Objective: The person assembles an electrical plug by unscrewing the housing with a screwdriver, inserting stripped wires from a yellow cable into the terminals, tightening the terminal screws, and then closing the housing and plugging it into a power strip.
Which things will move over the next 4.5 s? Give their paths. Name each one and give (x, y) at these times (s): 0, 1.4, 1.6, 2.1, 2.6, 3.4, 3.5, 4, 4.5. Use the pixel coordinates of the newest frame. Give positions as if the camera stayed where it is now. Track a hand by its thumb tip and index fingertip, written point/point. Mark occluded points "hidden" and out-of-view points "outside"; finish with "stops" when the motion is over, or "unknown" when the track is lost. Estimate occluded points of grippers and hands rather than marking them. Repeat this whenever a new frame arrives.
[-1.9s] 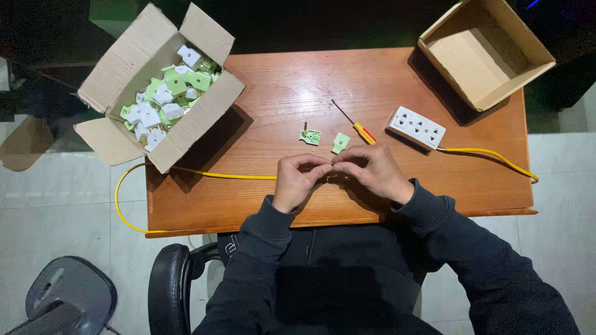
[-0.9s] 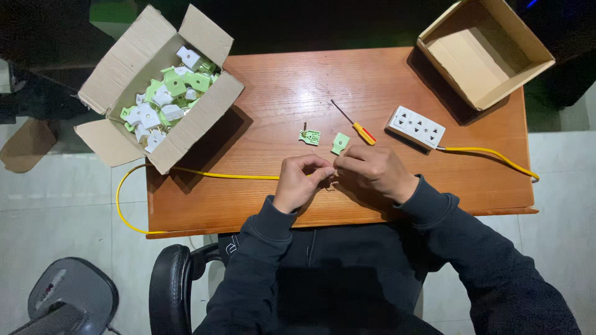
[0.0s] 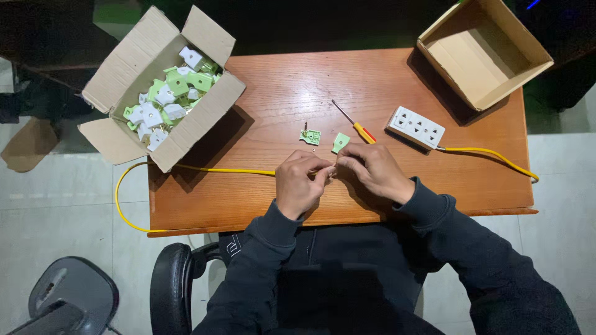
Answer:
left hand: (329, 170)/(330, 168) (327, 166)/(328, 166) (331, 167)/(329, 167) (332, 168)/(329, 167) (329, 168)/(328, 166) (325, 163)/(326, 162) stops
right hand: (338, 159)/(337, 160) (338, 168)/(338, 169) (344, 164)/(335, 162) (340, 154)/(339, 156) (345, 148)/(347, 149) (341, 161)/(341, 138) (343, 159)/(344, 141) (342, 161)/(342, 145) (341, 162)/(340, 149)

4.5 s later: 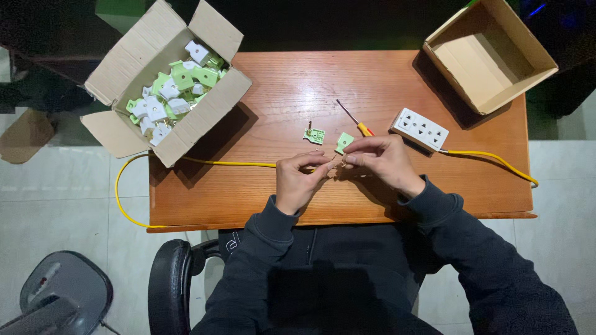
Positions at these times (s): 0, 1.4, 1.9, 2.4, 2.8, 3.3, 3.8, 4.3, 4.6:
left hand: (331, 164)/(329, 157) (333, 169)/(331, 164) stops
right hand: (346, 162)/(345, 149) (348, 158)/(347, 134) (342, 163)/(343, 142) (342, 163)/(342, 143) (343, 162)/(343, 145) (340, 160)/(338, 149) (342, 160)/(338, 160) stops

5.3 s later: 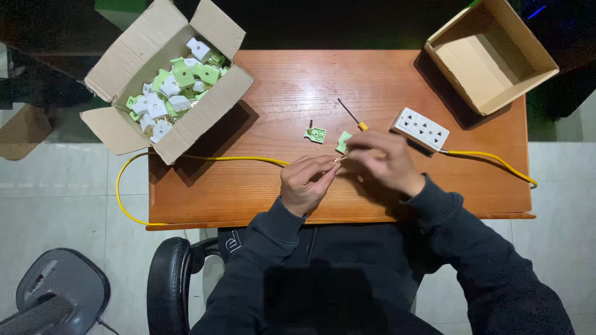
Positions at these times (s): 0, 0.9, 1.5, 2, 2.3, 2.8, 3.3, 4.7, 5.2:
yellow and red screwdriver: (362, 126) (368, 146) (367, 155) (367, 156) (368, 154) (367, 151) (366, 153) (365, 151) (362, 157)
left hand: (338, 164)/(337, 167) (336, 163)/(334, 167) (336, 164)/(335, 166) (337, 164)/(335, 168) (337, 165)/(335, 170) (337, 165)/(333, 171) (335, 164)/(331, 169) (335, 161)/(332, 149) (332, 157)/(332, 150)
right hand: (348, 152)/(345, 145) (378, 141)/(367, 145) (382, 150)/(370, 157) (359, 161)/(362, 144) (364, 156)/(374, 146) (360, 158)/(377, 137) (363, 160)/(379, 141) (362, 153)/(372, 145) (361, 161)/(369, 154)

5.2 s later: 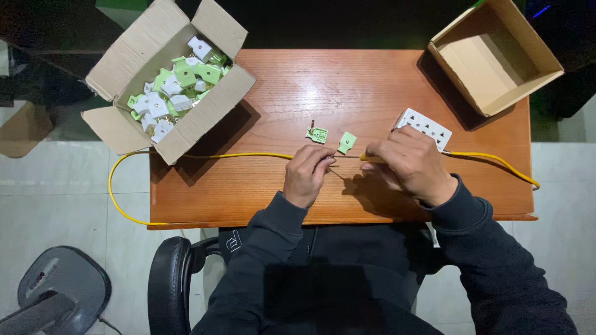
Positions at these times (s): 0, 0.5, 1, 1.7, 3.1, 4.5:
yellow cable: (233, 154) (231, 153) (230, 153) (228, 155) (216, 162) (220, 161)
yellow and red screwdriver: (364, 157) (356, 161) (356, 160) (362, 160) (343, 154) (353, 159)
brass plug pin: (332, 156) (330, 156) (329, 158) (328, 158) (303, 129) (298, 133)
left hand: (334, 157)/(334, 150) (332, 156)/(331, 153) (332, 160)/(330, 158) (332, 158)/(328, 158) (299, 138)/(290, 119) (308, 144)/(300, 129)
right hand: (363, 162)/(372, 155) (358, 162)/(365, 155) (358, 163)/(368, 159) (357, 164)/(364, 153) (347, 156)/(349, 146) (326, 154)/(319, 157)

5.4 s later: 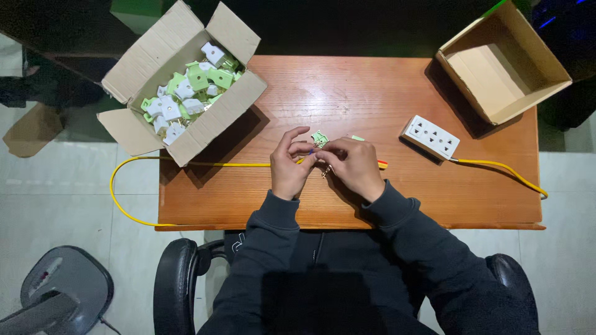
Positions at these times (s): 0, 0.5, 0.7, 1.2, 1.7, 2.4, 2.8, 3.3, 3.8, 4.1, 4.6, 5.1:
brass plug pin: (327, 171) (327, 171) (327, 171) (327, 171) (326, 172) (328, 160) (333, 157) (331, 154) stops
left hand: (318, 155)/(306, 126) (316, 151)/(303, 128) (314, 149)/(299, 129) (320, 148)/(323, 143) (321, 150)/(322, 148) (321, 153)/(323, 149) stops
right hand: (317, 154)/(320, 151) (325, 151)/(322, 149) (325, 153)/(324, 151) (324, 144)/(323, 144) (333, 170)/(333, 168) (335, 161)/(331, 158) (336, 160)/(333, 152) (333, 152)/(332, 147) (331, 155)/(331, 152) stops

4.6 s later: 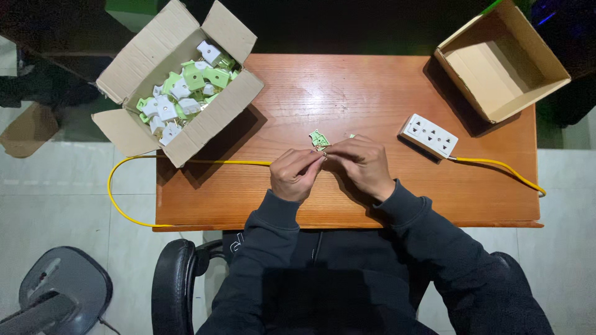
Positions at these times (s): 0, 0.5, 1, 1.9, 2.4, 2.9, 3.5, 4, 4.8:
yellow and red screwdriver: (380, 165) (380, 165) (380, 165) (380, 165) (361, 159) (365, 144) (345, 151) (346, 141) (348, 138)
right hand: (327, 154)/(324, 152) (326, 154)/(326, 153) (329, 156)/(327, 153) (342, 159)/(340, 143) (368, 167)/(367, 142) (371, 141)/(366, 142) (344, 149)/(346, 141) (338, 143)/(351, 131) (337, 144)/(353, 129)

